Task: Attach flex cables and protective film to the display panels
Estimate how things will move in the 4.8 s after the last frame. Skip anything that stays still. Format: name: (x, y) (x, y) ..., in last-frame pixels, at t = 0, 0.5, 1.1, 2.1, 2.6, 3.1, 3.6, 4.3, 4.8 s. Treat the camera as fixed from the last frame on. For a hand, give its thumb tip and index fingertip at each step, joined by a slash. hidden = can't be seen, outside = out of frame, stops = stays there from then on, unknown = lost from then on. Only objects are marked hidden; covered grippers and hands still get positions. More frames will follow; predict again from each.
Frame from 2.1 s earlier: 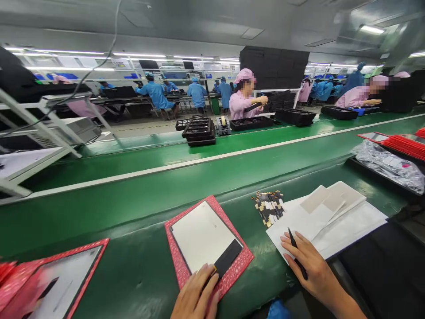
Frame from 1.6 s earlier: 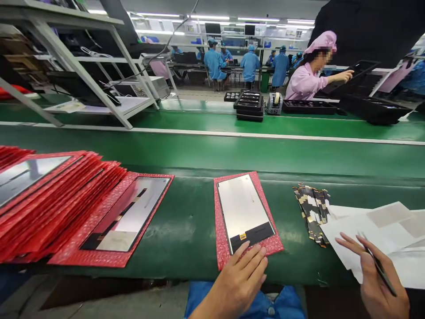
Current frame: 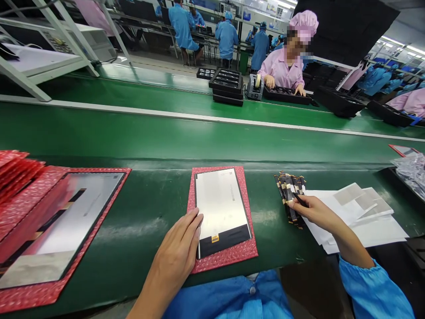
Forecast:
black and gold flex cable: hidden (262, 198) (227, 199) (222, 203) (219, 204) stops
black tweezers: (285, 205) (265, 205) (235, 209) (227, 210) (224, 210) stops
left hand: (199, 235)/(204, 215) (202, 244)/(208, 228) (213, 248)/(216, 238) (206, 248)/(209, 237) (204, 249)/(209, 238) (214, 251)/(216, 232) (216, 251)/(219, 233) (214, 254)/(216, 234) (214, 257)/(216, 241)

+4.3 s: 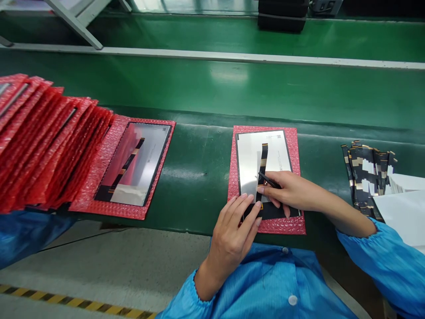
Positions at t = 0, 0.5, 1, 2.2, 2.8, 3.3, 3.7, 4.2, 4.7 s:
black tweezers: (270, 181) (269, 180) (269, 180) (269, 181) (278, 174) (324, 237) outside outside outside
white film backing sheet: (404, 217) (404, 217) (404, 217) (404, 217) (404, 217) (404, 217) (404, 217) (418, 206) (404, 213)
left hand: (258, 221)/(263, 205) (258, 224)/(262, 211) (262, 229)/(263, 211) (261, 230)/(261, 209) (261, 228)/(263, 211) (257, 229)/(265, 212) unknown
right hand: (258, 191)/(269, 196) (258, 191)/(269, 196) (258, 191)/(269, 197) (257, 191)/(269, 196) (264, 183)/(268, 184) (313, 243)/(292, 240) outside outside outside

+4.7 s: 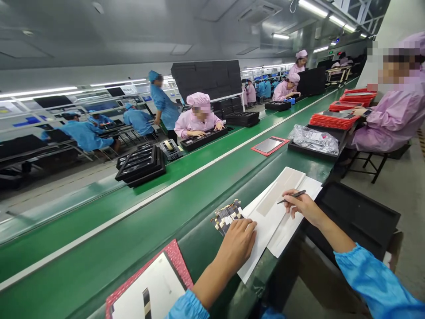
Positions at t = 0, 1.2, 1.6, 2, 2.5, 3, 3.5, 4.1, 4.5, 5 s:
black tweezers: (292, 197) (276, 187) (276, 188) (277, 187) (288, 215) (285, 246) (222, 302) (209, 283) (209, 285) (209, 289)
gray protective film strip: hidden (268, 200) (268, 200) (268, 200) (273, 203) (246, 249) outside outside outside outside
left hand: (258, 235)/(263, 226) (270, 222)/(272, 209) (270, 222)/(273, 209) (263, 202)/(268, 187) (262, 185)/(268, 195) (229, 199)/(234, 198) unknown
right hand: (286, 198)/(284, 197) (270, 191)/(271, 192) (271, 192)/(275, 195) (271, 193)/(274, 195) (281, 221)/(273, 220) (272, 251)/(264, 253) (209, 314)/outside (199, 298)/(202, 301) (198, 300)/(201, 303) (198, 302)/(199, 307)

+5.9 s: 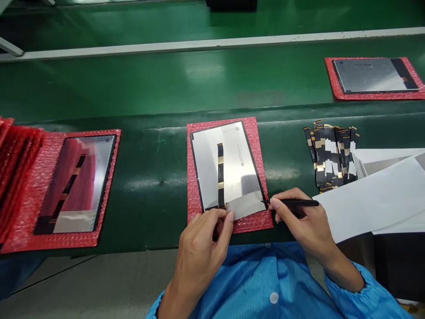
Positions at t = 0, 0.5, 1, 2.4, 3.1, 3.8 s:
left hand: (234, 218)/(231, 223) (234, 219)/(231, 222) (234, 218)/(231, 222) (229, 223)/(234, 206) (230, 227)/(234, 205) (229, 224)/(219, 199)

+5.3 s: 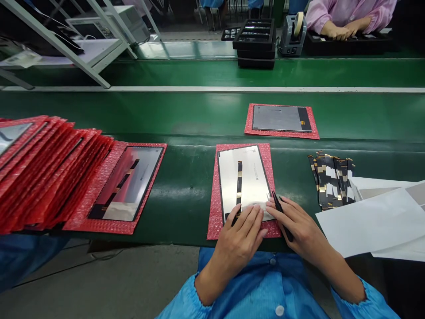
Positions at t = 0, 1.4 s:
black tweezers: (282, 215) (285, 230)
left hand: (261, 233)/(269, 212) (244, 249)/(247, 226)
right hand: (281, 222)/(265, 209) (282, 235)/(267, 223)

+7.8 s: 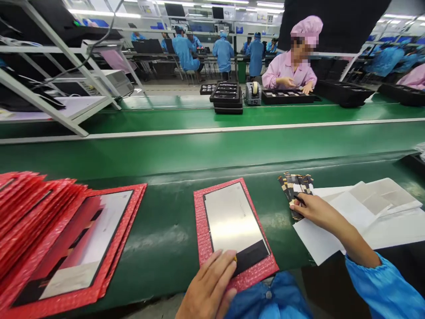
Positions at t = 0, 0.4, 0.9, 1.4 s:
black and gold flex cable: hidden (298, 188) (280, 205) (247, 216)
black tweezers: hidden (310, 195) (298, 206) (261, 220)
left hand: (229, 289)/(235, 269) (232, 276)/(234, 256) (235, 276)/(237, 260) (236, 275)/(224, 249)

